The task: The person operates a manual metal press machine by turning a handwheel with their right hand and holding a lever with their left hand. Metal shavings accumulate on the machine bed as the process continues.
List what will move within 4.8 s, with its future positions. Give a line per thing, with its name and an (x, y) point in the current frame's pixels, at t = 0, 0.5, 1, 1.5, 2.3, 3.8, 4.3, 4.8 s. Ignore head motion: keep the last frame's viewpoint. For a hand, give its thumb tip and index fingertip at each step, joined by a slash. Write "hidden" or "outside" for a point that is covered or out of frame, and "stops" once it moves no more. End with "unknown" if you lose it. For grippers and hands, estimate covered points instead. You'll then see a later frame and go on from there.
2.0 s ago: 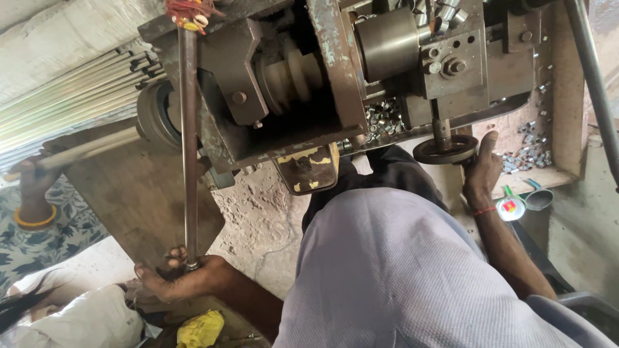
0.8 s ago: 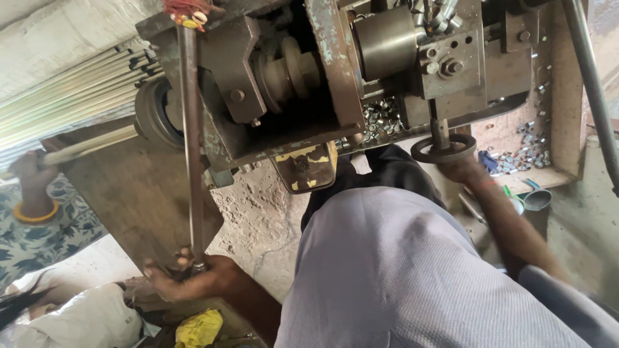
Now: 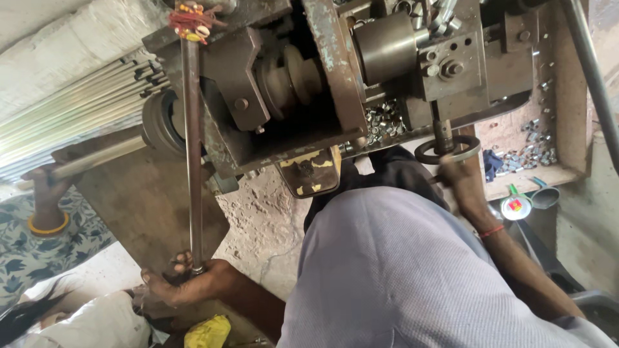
left hand: (158, 285)/(143, 271) (165, 287)/(152, 271) (157, 288)/(146, 268) (179, 260)/(153, 273) (182, 261)/(155, 274) (164, 282)/(149, 273) (179, 265)/(151, 280) (180, 264)/(151, 282)
right hand: (449, 155)/(441, 165) (503, 134)/(478, 165) (426, 160)/(430, 163) (421, 164)/(418, 158) (419, 170)/(420, 176) (431, 176)/(420, 171) (433, 173)/(434, 161) (468, 151)/(452, 153)

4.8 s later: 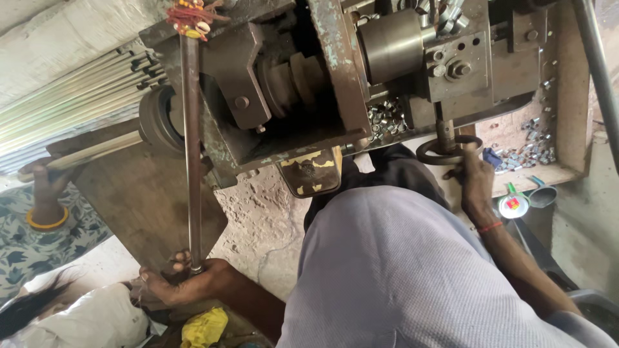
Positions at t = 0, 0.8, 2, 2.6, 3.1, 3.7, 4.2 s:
round metal handwheel: (449, 150) (452, 148) (451, 144) (481, 179) (480, 184) (465, 172) (447, 154)
long steel lever with red thread: (192, 152) (193, 150) (192, 150) (274, 110) (282, 106) (246, 118) (195, 163)
left hand: (178, 258)/(149, 277) (157, 282)/(149, 267) (179, 252)/(150, 271) (204, 220)/(209, 203) (203, 210)/(209, 195) (170, 237)/(174, 219) (176, 266)/(150, 278)
right hand: (469, 147)/(453, 148) (494, 139)/(469, 158) (457, 165)/(453, 161) (469, 186)/(458, 175) (460, 189)/(452, 181) (433, 177)/(438, 177) (466, 160)/(465, 158)

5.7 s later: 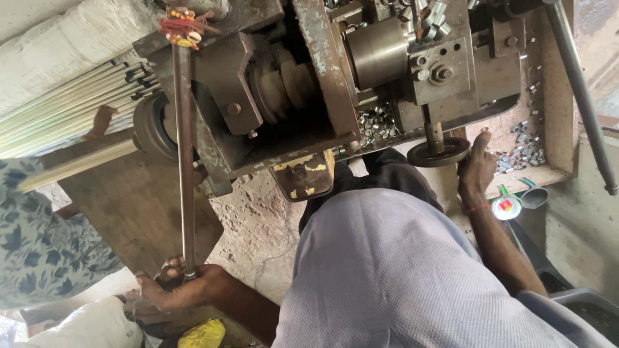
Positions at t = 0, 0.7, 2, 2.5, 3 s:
round metal handwheel: (438, 152) (437, 153) (417, 181) stops
long steel lever with red thread: (186, 159) (185, 160) (197, 151) (198, 161) (202, 162)
left hand: (141, 286)/(144, 273) (176, 260)/(144, 279) (220, 229)/(202, 210) (228, 236)/(210, 221) (232, 235)/(215, 219)
right hand: (489, 133)/(463, 165) (438, 177)/(430, 178) (457, 39)/outside (431, 1)/outside outside

